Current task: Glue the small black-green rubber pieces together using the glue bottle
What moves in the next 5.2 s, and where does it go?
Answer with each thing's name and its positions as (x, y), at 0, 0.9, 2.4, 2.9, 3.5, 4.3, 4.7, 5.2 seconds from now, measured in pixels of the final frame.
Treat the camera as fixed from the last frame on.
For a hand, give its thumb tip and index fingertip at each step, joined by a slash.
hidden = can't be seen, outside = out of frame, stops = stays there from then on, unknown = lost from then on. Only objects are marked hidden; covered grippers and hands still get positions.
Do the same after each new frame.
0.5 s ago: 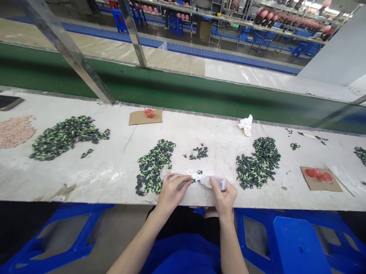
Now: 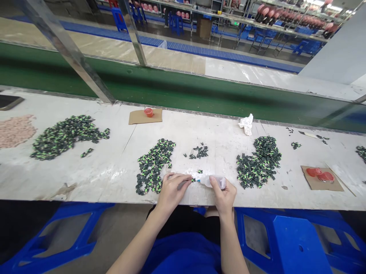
glue bottle with blue nozzle: (213, 182) (220, 176) (220, 175) (219, 175) (228, 157) (225, 159) stops
black-green rubber piece: (200, 171) (200, 171) (200, 171) (201, 171) (201, 173) (173, 166) (182, 170) (193, 173)
tiny black rubber piece: hidden hidden hidden hidden hidden hidden (187, 158) (196, 172)
left hand: (190, 179)/(192, 179) (198, 172)/(202, 168) (197, 171)/(201, 171) (197, 171)/(201, 171) (198, 174)/(202, 175) (171, 169)/(175, 165) (181, 173)/(183, 170) (191, 175)/(194, 172)
right hand: (211, 177)/(213, 189) (218, 171)/(217, 177) (220, 169)/(219, 178) (219, 169)/(219, 176) (219, 159)/(236, 157) (187, 153)/(184, 154) (188, 162)/(187, 159) (197, 172)/(195, 171)

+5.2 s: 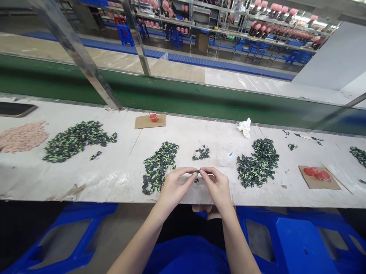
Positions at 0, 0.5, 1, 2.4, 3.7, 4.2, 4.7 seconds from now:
black-green rubber piece: (196, 181) (196, 181) (196, 181) (196, 181) (202, 179) (204, 180) (209, 182)
black-green rubber piece: (197, 172) (202, 175) (206, 179) hidden hidden hidden hidden
tiny black rubber piece: (199, 171) (203, 176) (207, 179) hidden hidden hidden hidden
tiny black rubber piece: hidden hidden hidden (198, 163) (204, 179) (205, 180) (210, 182)
left hand: (195, 174)/(197, 172) (200, 177)/(203, 176) (202, 177)/(209, 179) (191, 170)/(191, 170) (199, 180)/(205, 179) (202, 181)/(204, 180) (200, 179)/(209, 182)
right hand: (201, 172)/(199, 171) (204, 178)/(203, 178) (207, 183)/(208, 174) (206, 168)/(197, 164) (204, 179)/(205, 179) (206, 182)/(205, 180) (209, 185)/(210, 178)

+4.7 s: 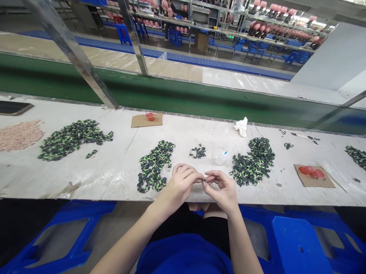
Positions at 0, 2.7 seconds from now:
left hand: (194, 177)/(204, 180) (140, 181)/(138, 179)
right hand: (203, 183)/(204, 176) (235, 138)/(292, 117)

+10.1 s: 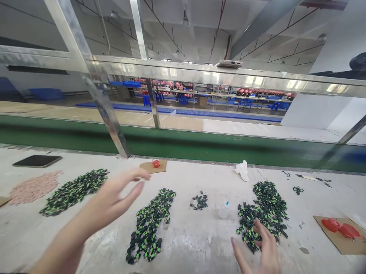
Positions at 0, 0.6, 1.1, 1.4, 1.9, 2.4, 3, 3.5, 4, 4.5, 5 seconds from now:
glue bottle with blue nozzle: (224, 209) (220, 207) (229, 225) (230, 230) (234, 223) (226, 231) (211, 233) stops
left hand: (139, 184)/(146, 180) (160, 189)/(166, 189) (163, 190)/(166, 190) (185, 219)/(189, 224) (190, 233)/(199, 233) (188, 230)/(193, 224) (187, 228)/(192, 229) stops

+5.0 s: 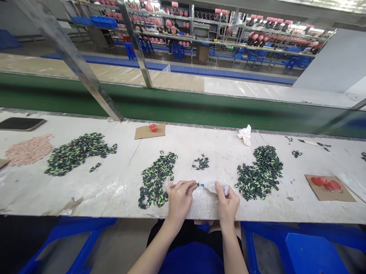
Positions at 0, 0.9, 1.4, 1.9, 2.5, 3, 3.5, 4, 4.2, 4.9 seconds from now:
glue bottle with blue nozzle: (216, 188) (202, 174) (202, 174) (202, 174) (202, 174) (202, 174) (202, 174) (202, 174) (205, 178) (207, 189)
black-green rubber piece: (198, 185) (198, 185) (199, 182) (203, 184) (204, 188) (205, 192) (225, 185) hidden hidden hidden
tiny black rubber piece: hidden hidden hidden (210, 184) (205, 188) (206, 192) hidden hidden hidden hidden
black-green rubber piece: hidden hidden hidden hidden hidden hidden hidden hidden (177, 178) (189, 185)
left hand: (193, 184)/(197, 185) (192, 184)/(197, 185) (194, 183)/(198, 181) (197, 186)/(203, 184) (199, 189)/(205, 186) (203, 194)/(207, 191) (194, 188)/(193, 178) (166, 179)/(177, 179) (177, 179)/(181, 179) (186, 185)/(188, 179)
right hand: (217, 183)/(220, 197) (215, 169)/(215, 165) (212, 166)/(210, 166) (211, 187)/(210, 183) (206, 190)/(204, 188) (209, 196)/(209, 184) (227, 189)/(225, 184) (197, 176)/(203, 170) (201, 179)/(207, 174) (210, 186)/(213, 196)

